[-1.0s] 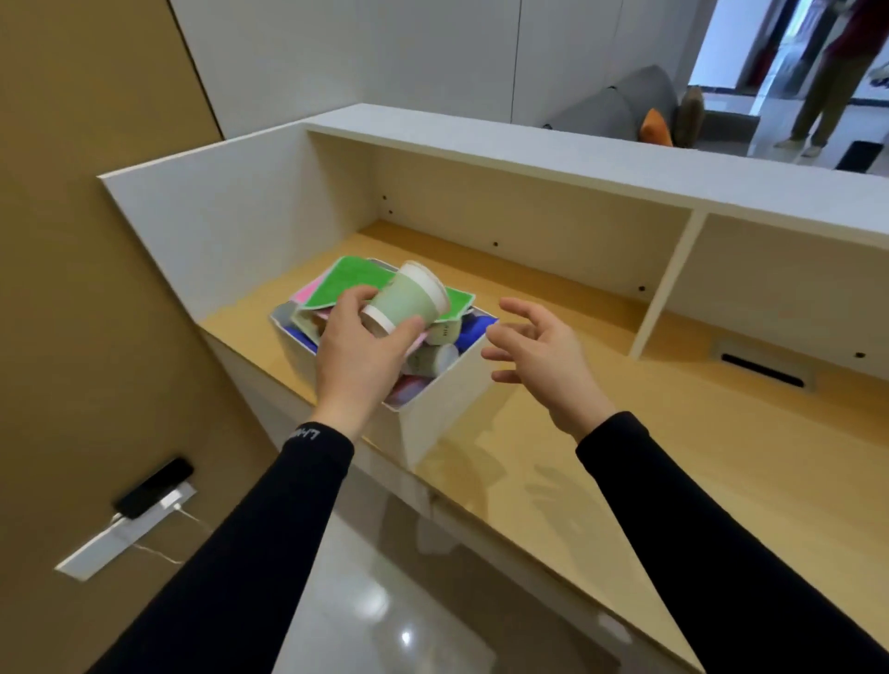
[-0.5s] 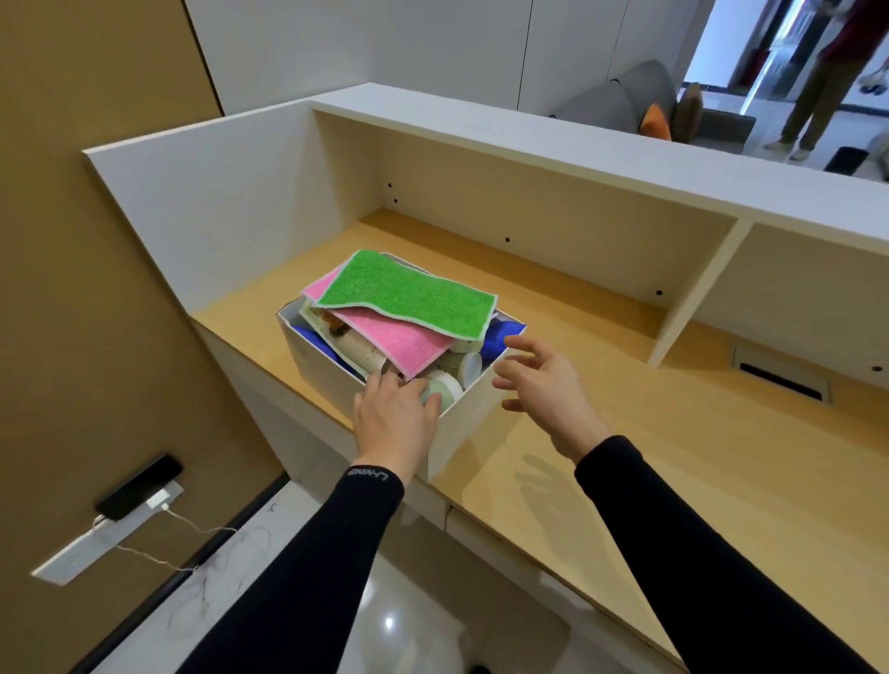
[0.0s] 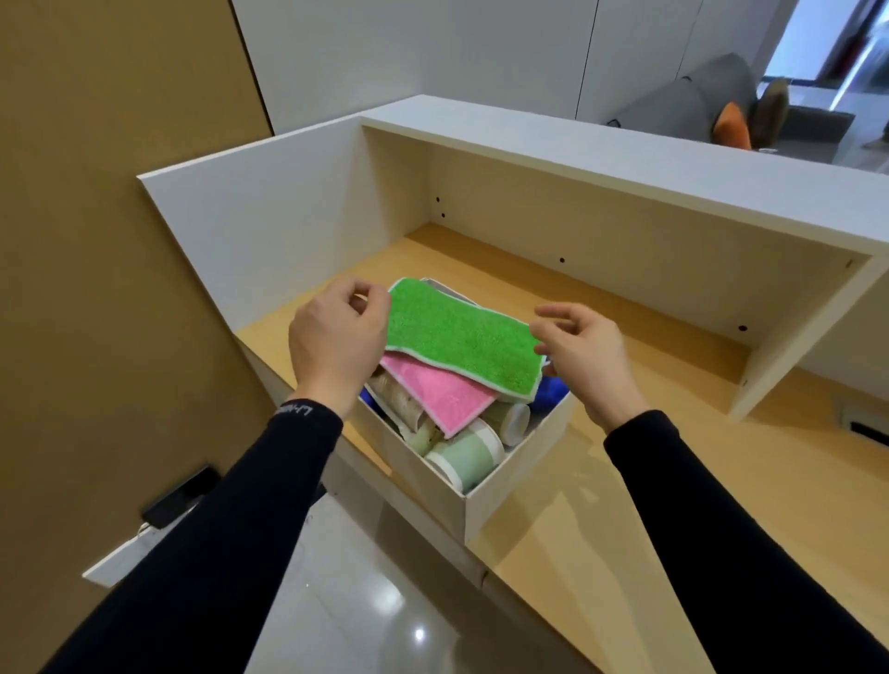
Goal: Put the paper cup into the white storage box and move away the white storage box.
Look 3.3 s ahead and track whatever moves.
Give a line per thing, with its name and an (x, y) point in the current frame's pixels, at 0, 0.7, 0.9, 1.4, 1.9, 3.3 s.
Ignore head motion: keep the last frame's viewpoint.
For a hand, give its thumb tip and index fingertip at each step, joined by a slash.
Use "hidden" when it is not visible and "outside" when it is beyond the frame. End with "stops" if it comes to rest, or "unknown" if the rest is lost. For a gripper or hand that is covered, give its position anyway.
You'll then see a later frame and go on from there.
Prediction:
light green paper cup: (467, 456) (501, 477) (497, 478) (380, 543) outside (360, 596)
white storage box filled with cloths and other items: (451, 403) (428, 385) (427, 386) (320, 421) (160, 581) (342, 537)
left hand: (371, 282)/(383, 298) (383, 312)/(369, 329) (371, 326)/(363, 331) (271, 333)/(274, 346) (136, 465)/(123, 485) (309, 508)/(309, 517)
right hand: (534, 318)/(531, 307) (502, 422)/(548, 427) (496, 467)/(492, 467) (382, 548)/(360, 549) outside (361, 577)/(354, 581)

